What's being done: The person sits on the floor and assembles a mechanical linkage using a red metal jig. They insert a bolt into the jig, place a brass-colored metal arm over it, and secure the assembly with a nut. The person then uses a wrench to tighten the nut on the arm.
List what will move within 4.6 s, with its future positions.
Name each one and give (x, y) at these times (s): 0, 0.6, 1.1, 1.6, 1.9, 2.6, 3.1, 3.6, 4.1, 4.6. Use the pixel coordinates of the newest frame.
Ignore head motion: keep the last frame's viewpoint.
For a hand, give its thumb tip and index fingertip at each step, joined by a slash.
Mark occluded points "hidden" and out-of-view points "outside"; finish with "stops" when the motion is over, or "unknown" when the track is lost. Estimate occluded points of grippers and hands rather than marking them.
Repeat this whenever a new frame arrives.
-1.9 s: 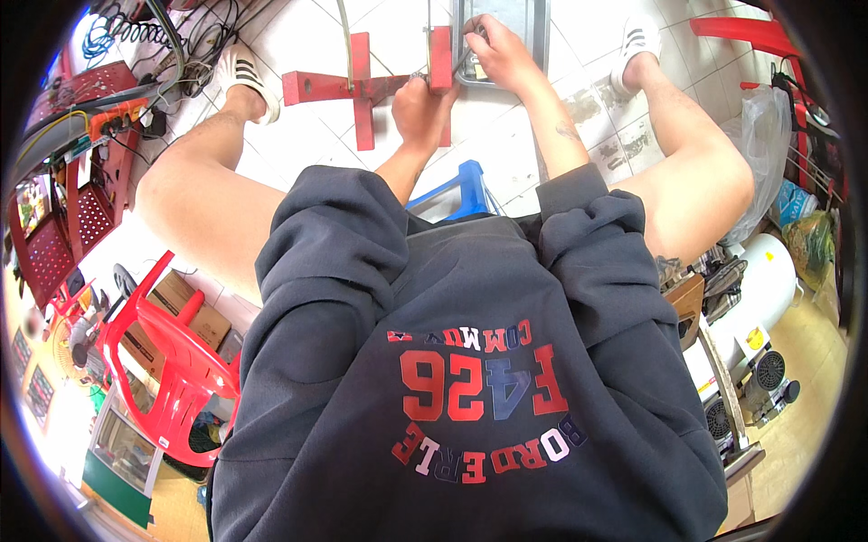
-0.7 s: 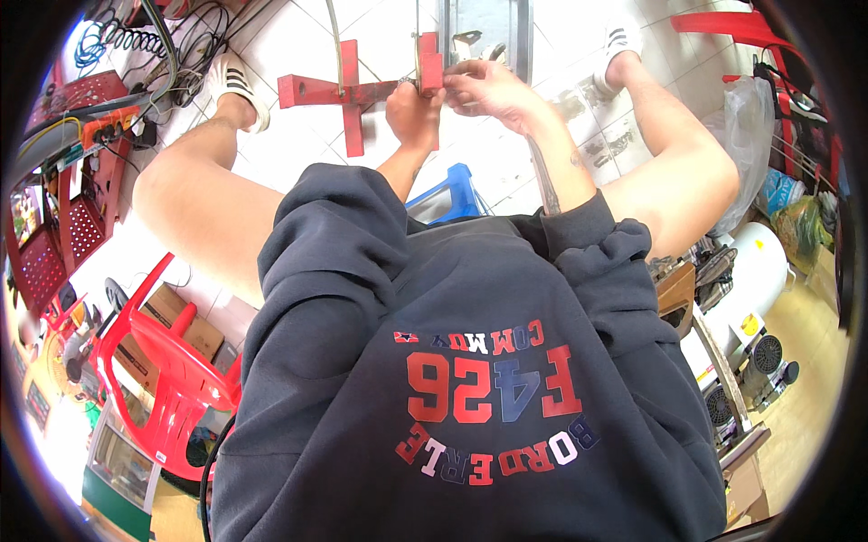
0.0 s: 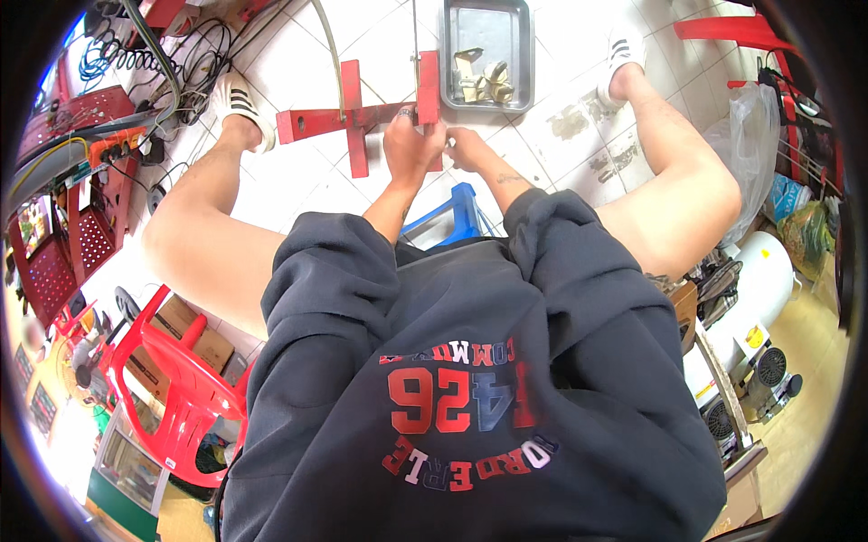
steel combination wrench: (449, 146) (438, 45) (455, 100) (469, 152) (466, 161) (474, 131) (434, 85) (443, 85) (426, 87) (417, 81)
right hand: (443, 151)/(443, 141) (436, 45)/(435, 27) (434, 91)/(445, 121) (435, 98)/(434, 107) (435, 98)/(428, 115) (469, 64)/(461, 91) (433, 33)/(430, 45) (437, 29)/(431, 33) (415, 27)/(416, 38) (414, 37)/(405, 40)

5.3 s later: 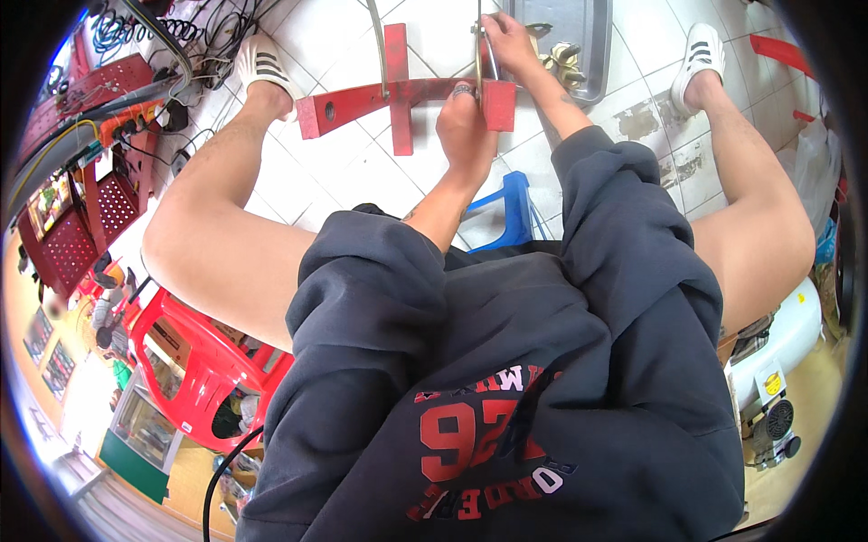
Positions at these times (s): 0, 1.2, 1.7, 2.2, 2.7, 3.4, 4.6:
steel combination wrench: (491, 57) hidden (507, 17) (518, 73) (515, 76) (542, 41) (543, 42)
right hand: (480, 15)/(477, 21) (481, 67)/(488, 73) outside (515, 47)/(512, 48) (498, 53)/(494, 62) outside (528, 14)/(528, 38)

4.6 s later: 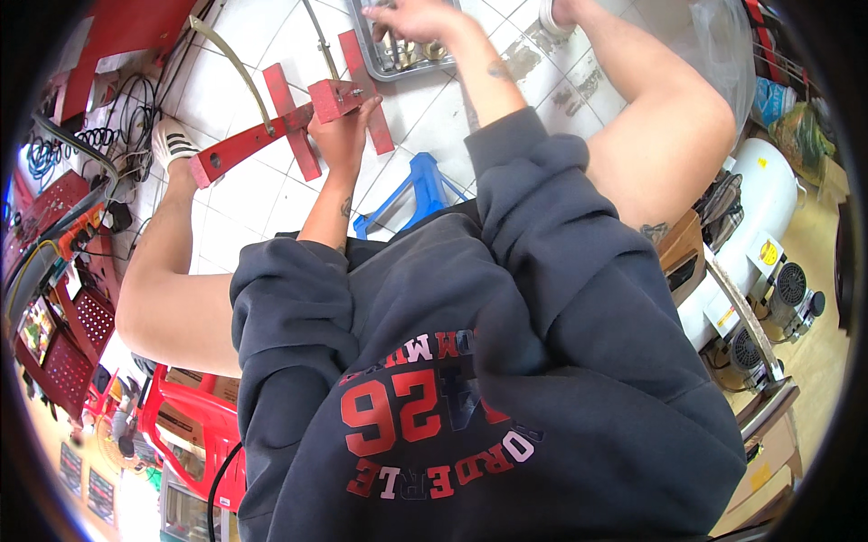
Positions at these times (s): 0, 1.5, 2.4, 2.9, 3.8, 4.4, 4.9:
steel combination wrench: (377, 30) (359, 64) (355, 70) (348, 70) (353, 62) (369, 109) (385, 104)
left hand: (374, 101)/(355, 97) (368, 92)/(359, 93) (374, 92)/(360, 93) (371, 89)/(358, 94) (366, 90)/(361, 94) (367, 98)/(354, 94) (355, 102)/(353, 101)
right hand: (352, 14)/(366, 33) (354, 4)/(356, 11) (340, 11)/(345, 33) (328, 13)/(338, 33) (327, 26)/(333, 33) (369, 144)/(362, 105) (391, 138)/(391, 132)

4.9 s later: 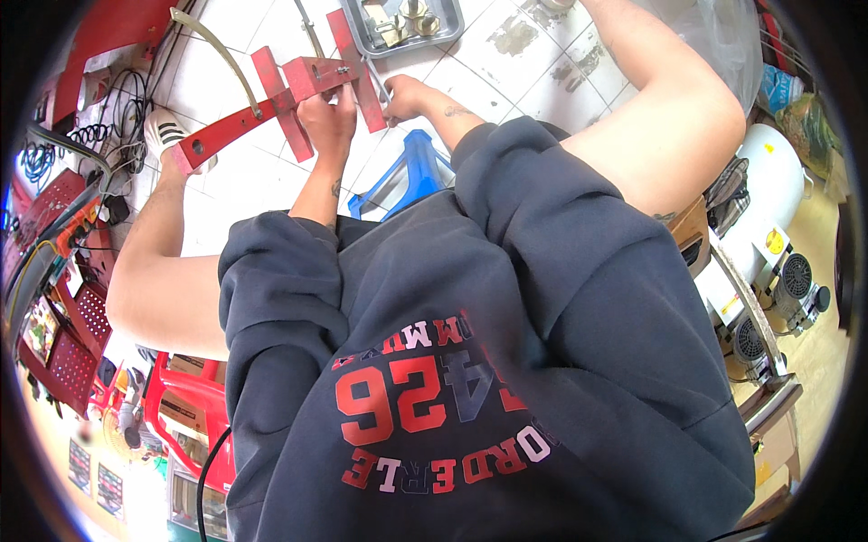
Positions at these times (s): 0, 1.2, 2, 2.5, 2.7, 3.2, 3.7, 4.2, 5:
steel combination wrench: (377, 81) (352, 45) (361, 47) (356, 44) (350, 58) (355, 43) (372, 38) stops
left hand: (344, 79)/(342, 78) (345, 77)/(338, 75) (341, 78)/(336, 76) (344, 79)/(338, 73) (344, 79)/(338, 74) (347, 78)/(338, 74) (336, 78)/(334, 77) (326, 77)/(330, 79) (326, 71)/(336, 77)
right hand: (384, 115)/(384, 109) (340, 57)/(351, 77) (344, 67)/(348, 80) (344, 59)/(348, 78) (351, 51)/(357, 74) (343, 58)/(348, 75) (346, 60)/(348, 68) (346, 66)/(346, 64) (352, 58)/(355, 57)

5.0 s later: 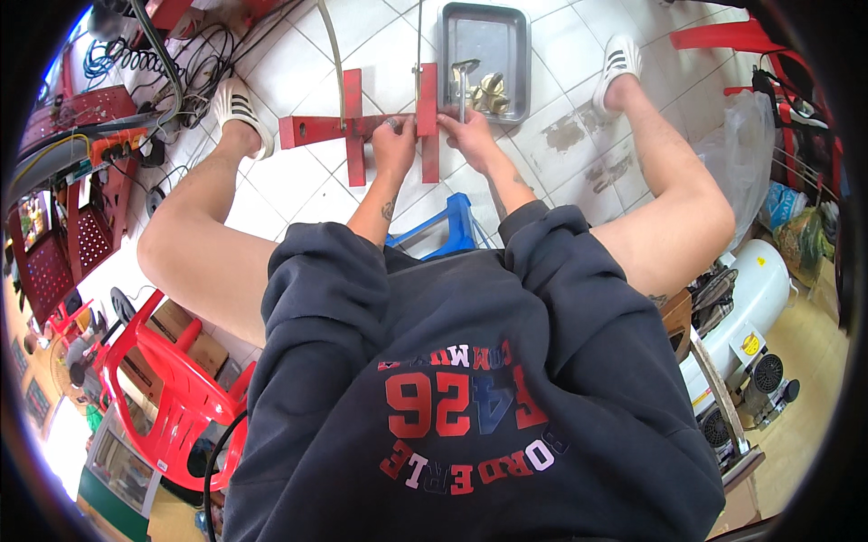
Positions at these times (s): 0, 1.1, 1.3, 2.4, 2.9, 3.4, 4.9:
steel combination wrench: (462, 100) (464, 101) (483, 102) (502, 92) (502, 96) (494, 39) (435, 126)
right hand: (438, 114)/(438, 113) (457, 119)/(453, 117) (477, 112)/(474, 120) (511, 98)/(511, 94) (509, 104)/(509, 99) (506, 52)/(505, 50) (436, 136)/(430, 135)

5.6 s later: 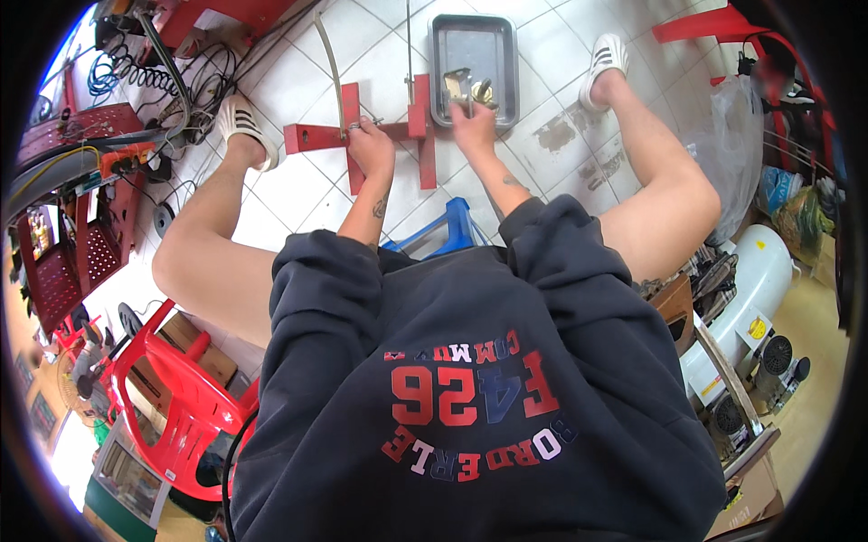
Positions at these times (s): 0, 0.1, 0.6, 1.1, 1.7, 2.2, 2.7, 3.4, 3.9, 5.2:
steel combination wrench: (471, 100) (477, 71) (385, 44) (521, 21) outside outside (526, 41) (515, 22) (438, 148) (427, 139)
long steel bolt: (374, 123) (376, 98) (352, 152) (318, 255) (368, 11) (351, 25) hidden hidden hidden hidden
left hand: (367, 115)/(375, 127) (364, 94)/(376, 105) (316, 105)/(328, 99) (344, 246)/(341, 233) (373, 50)/outside (352, 61)/(327, 38) (411, 71)/(400, 79) (393, 86)/(413, 114) (443, 127)/(411, 124) (427, 137)/(421, 130)
right hand: (452, 102)/(452, 108) (454, 74)/(456, 82) (350, 80)/(342, 82) (498, 20)/(490, 27) (357, 2)/(371, 7) (354, 32)/(353, 32) (510, 41)/(522, 45) (508, 23)/(509, 28) (432, 151)/(425, 136) (418, 167)/(438, 126)

